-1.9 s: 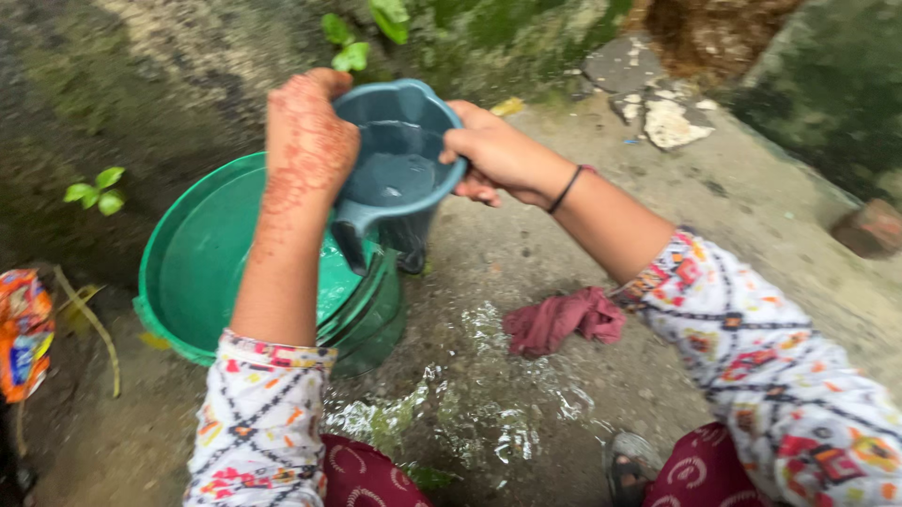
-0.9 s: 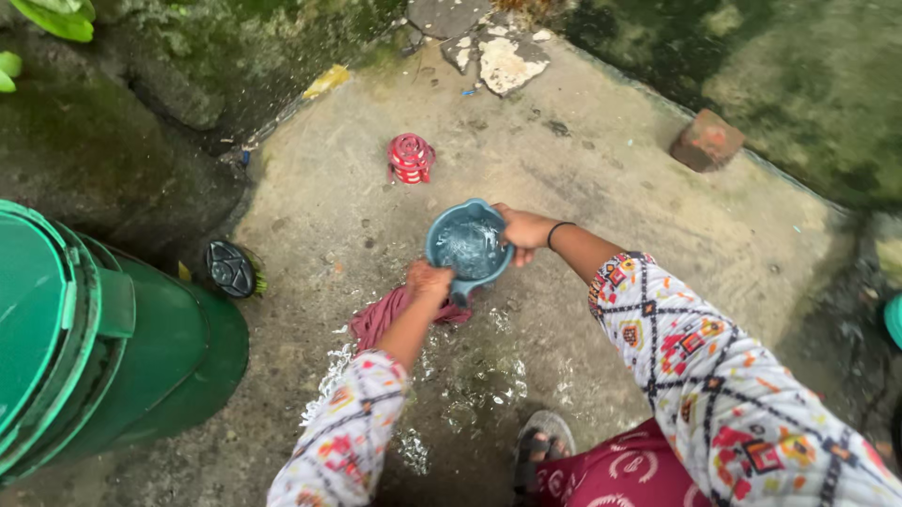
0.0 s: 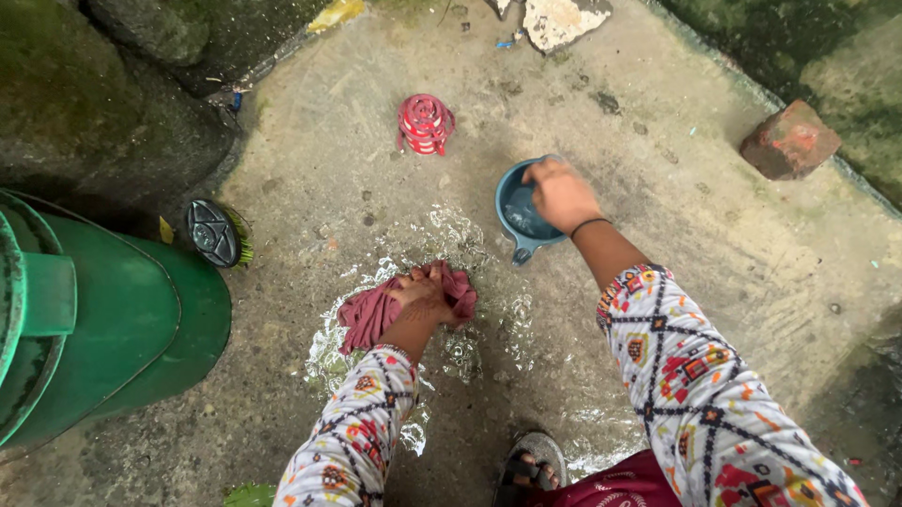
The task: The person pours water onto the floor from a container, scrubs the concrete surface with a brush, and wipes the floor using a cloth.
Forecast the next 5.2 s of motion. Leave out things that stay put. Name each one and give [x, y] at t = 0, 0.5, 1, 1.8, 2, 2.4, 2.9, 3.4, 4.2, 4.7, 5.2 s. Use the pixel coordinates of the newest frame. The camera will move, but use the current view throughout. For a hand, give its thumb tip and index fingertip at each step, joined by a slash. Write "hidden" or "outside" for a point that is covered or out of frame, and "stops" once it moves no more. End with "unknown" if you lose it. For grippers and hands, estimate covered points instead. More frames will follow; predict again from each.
blue plastic mug: [530, 206] [565, 189] [636, 185] [633, 193] [633, 193] [633, 193] [633, 193] [631, 195] [632, 166] [651, 143] [651, 143]
maroon cloth: [402, 306] [456, 268] [557, 163] [539, 118] [542, 95] [563, 125] stops
reddish brick piece: [789, 141] [789, 141] [789, 141] [789, 141] [789, 141] [789, 141] [789, 141] [783, 124] [801, 131] [759, 156] [667, 39]
left hand: [455, 317]/[434, 268] [444, 274]/[446, 236] [527, 189]/[533, 145] [604, 111]/[603, 98] [624, 90]/[628, 68] [647, 132]/[655, 129] [667, 114]/[660, 116] [651, 196]/[658, 170] [604, 142]/[604, 130] [627, 90]/[624, 80] [521, 56]/[519, 56]
right hand: [540, 191]/[528, 177] [565, 208]/[576, 180] [615, 204]/[639, 189] [653, 190]/[640, 188] [648, 185]/[639, 182] [658, 118]/[662, 119] [737, 136]/[750, 142] [755, 149]/[801, 133] [752, 124]/[830, 125] [742, 149]/[802, 141] [657, 53]/[714, 10]

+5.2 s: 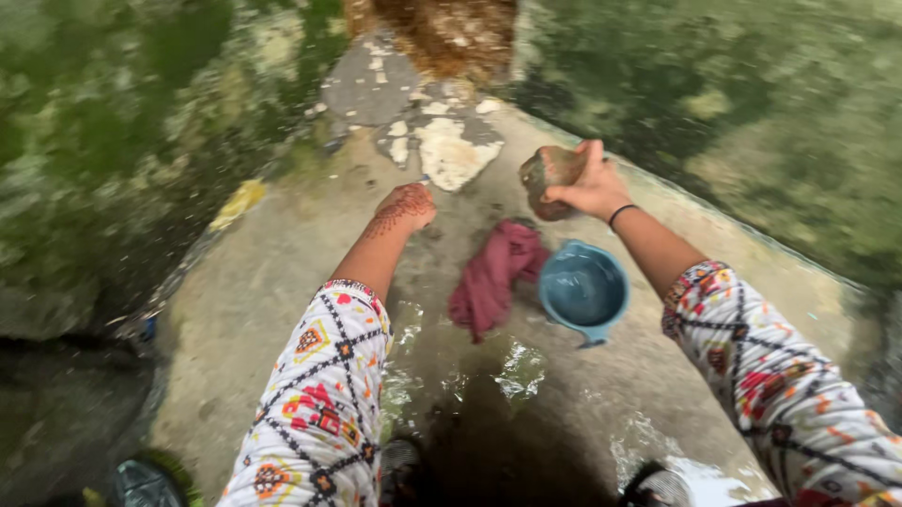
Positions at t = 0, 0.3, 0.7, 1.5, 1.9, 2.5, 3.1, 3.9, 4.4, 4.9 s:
reddish brick piece: [551, 182] [452, 212] [421, 231] [402, 221] stops
black scrub brush with green bristles: [149, 484] [149, 484] [149, 484] [149, 484] [149, 484] [147, 485] [162, 423] [504, 200] [516, 184] [533, 181]
left hand: [423, 214]/[421, 211] [364, 219]/[361, 217] [371, 223]/[375, 224] [213, 369]/[202, 361] [216, 418]/[197, 427] [179, 478]/[170, 481] [195, 420]/[168, 437] [521, 224]/[500, 208] [531, 204]/[506, 186] [546, 205]/[526, 190]
right hand: [546, 198]/[583, 149] [439, 222]/[466, 180] [412, 241]/[426, 196] [238, 317]/[227, 307] [235, 401]/[224, 387] [252, 402]/[240, 384] [263, 399]/[255, 392] [550, 277]/[558, 283] [645, 141]/[636, 160] [619, 202]/[604, 203]

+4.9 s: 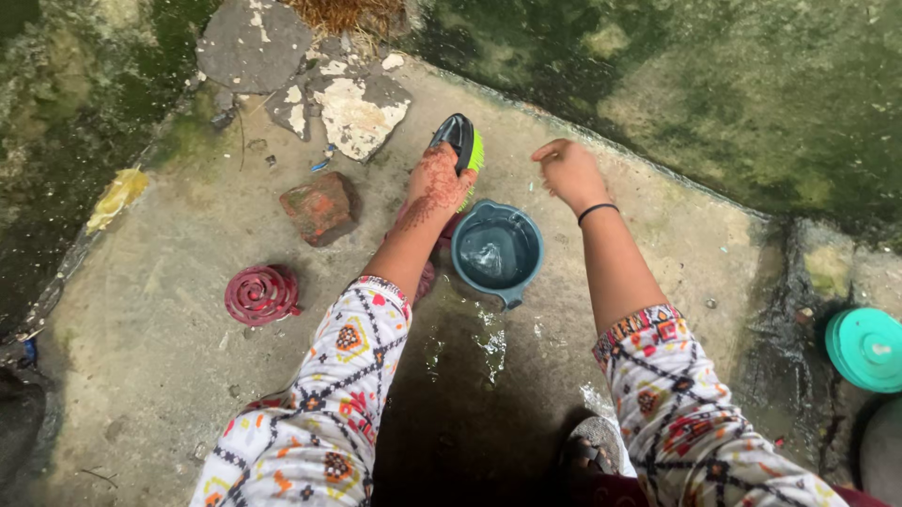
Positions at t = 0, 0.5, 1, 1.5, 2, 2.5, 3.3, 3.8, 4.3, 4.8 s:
blue plastic mug: [496, 251] [496, 251] [496, 251] [505, 244] [425, 237] [438, 240] [440, 241] [403, 193] [410, 204] [404, 201]
black scrub brush with green bristles: [457, 148] [463, 153] [470, 143] [502, 139] [586, 112] [541, 149] [543, 174] [547, 195] [517, 150] [614, 198]
left hand: [473, 172]/[451, 158] [471, 179]/[452, 162] [481, 176]/[464, 157] [501, 182]/[488, 162] [572, 160]/[555, 140] [560, 186]/[542, 172] [417, 203]/[442, 191] [369, 172]/[382, 162] [393, 160]/[411, 158] [501, 186]/[500, 162]
right hand: [545, 163]/[530, 165] [483, 247]/[489, 257] [639, 130]/[630, 115] [540, 244]/[524, 216] [483, 214]/[483, 202] [584, 209]/[585, 194] [514, 221]/[544, 187] [525, 232]/[561, 202] [499, 194]/[523, 163] [581, 222]/[618, 204]

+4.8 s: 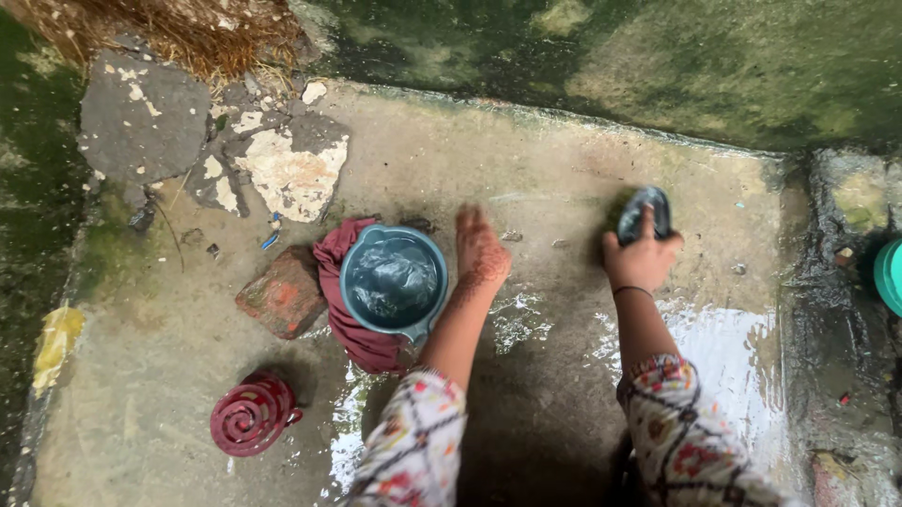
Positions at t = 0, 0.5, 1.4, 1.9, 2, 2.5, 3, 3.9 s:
black scrub brush with green bristles: [643, 220] [600, 171] [614, 192] [614, 203] [618, 203] [602, 186] stops
left hand: [498, 226]/[488, 196] [469, 228]/[435, 203] [478, 237]/[445, 207] [517, 255]/[479, 200] stops
right hand: [602, 239]/[641, 207] [575, 198]/[594, 170] [596, 210]/[640, 192] [590, 233]/[616, 198] [584, 226]/[606, 200] [562, 213]/[588, 185] [562, 220]/[581, 185] [567, 216]/[594, 191]

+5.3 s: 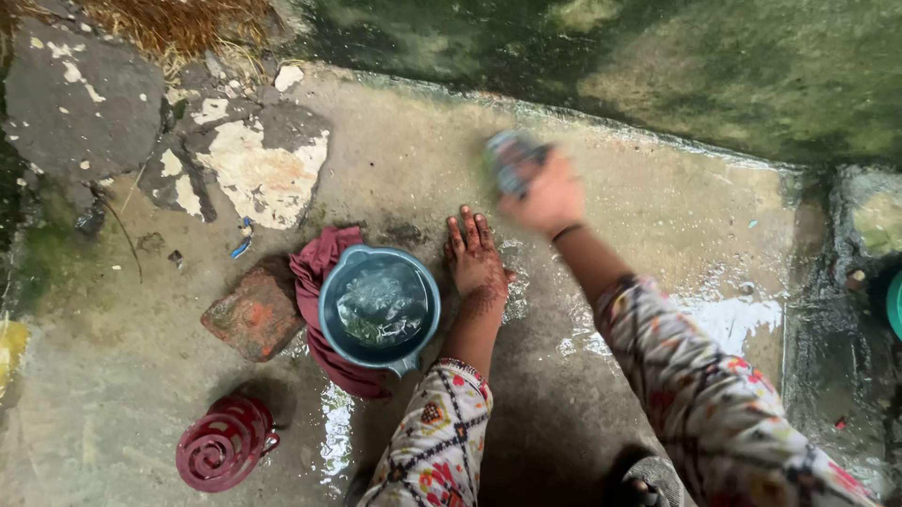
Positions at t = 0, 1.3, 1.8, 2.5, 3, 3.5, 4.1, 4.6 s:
black scrub brush with green bristles: [513, 163] [580, 140] [491, 154] [577, 207] [654, 232] [579, 284] [614, 274] [611, 300]
right hand: [507, 203]/[517, 164] [563, 174]/[577, 136] [494, 191]/[511, 159] [580, 223]/[602, 189] [604, 260]/[621, 223] [587, 300]/[599, 277] [602, 292]/[641, 267] [601, 338]/[618, 308]

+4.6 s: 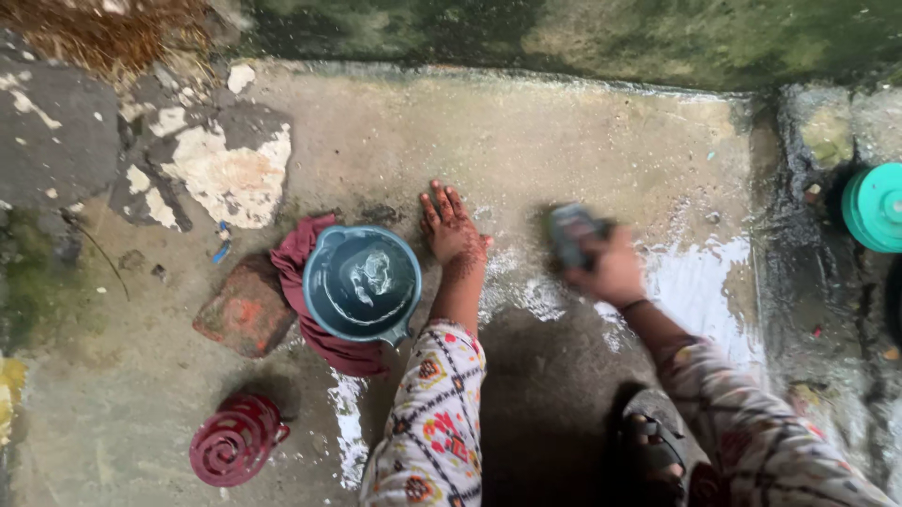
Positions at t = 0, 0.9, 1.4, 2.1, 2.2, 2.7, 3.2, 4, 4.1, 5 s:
black scrub brush with green bristles: [575, 237] [631, 245] [675, 247] [578, 238] [575, 235] [673, 192] [610, 194] [647, 137] [589, 146] [606, 106]
left hand: [490, 237]/[445, 184] [491, 247]/[461, 203] [491, 247]/[463, 205] [524, 240]/[508, 190] [512, 216]/[511, 179] [507, 208]/[507, 175] stops
right hand: [572, 274]/[582, 243] [613, 270]/[633, 233] [652, 269]/[674, 245] [573, 265]/[590, 233] [566, 269]/[575, 235] [645, 210]/[673, 179] [600, 225]/[621, 182] [632, 160]/[662, 133] [587, 172]/[604, 141] [588, 132]/[635, 105]

